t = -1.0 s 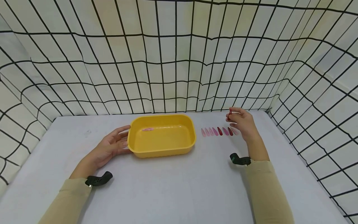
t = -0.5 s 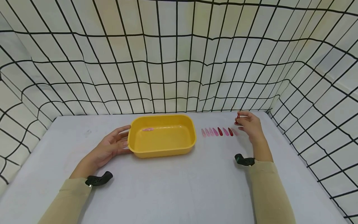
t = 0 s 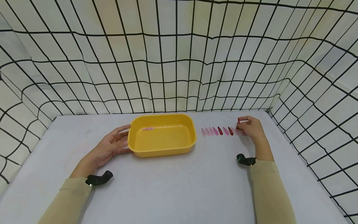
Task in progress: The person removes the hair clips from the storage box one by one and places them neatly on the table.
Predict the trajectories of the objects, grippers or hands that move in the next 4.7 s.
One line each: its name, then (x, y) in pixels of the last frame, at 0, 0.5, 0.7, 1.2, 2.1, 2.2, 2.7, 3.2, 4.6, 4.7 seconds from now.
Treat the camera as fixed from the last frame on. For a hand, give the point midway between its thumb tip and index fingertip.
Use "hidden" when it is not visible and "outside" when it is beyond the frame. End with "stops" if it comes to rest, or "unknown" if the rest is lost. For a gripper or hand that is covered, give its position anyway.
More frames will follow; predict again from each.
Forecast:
pink hair clip: (147, 129) (147, 129) (147, 129) (147, 129) (147, 129) (147, 129) (147, 129) (147, 129) (143, 142) (142, 143)
right hand: (231, 121) (232, 125) (231, 126) (233, 127) (201, 116) (196, 117) (162, 120) (141, 125) (137, 137) (135, 140)

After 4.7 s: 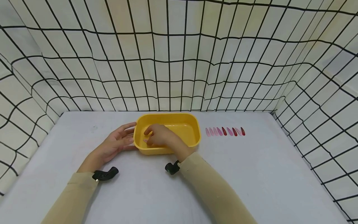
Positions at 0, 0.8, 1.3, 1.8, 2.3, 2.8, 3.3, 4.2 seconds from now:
pink hair clip: (147, 141) (148, 131) (159, 119) (173, 116) (191, 115) (211, 116) (233, 116) hidden
right hand: (140, 138) (139, 132) (150, 119) (165, 116) (182, 114) (202, 115) (224, 113) (241, 124)

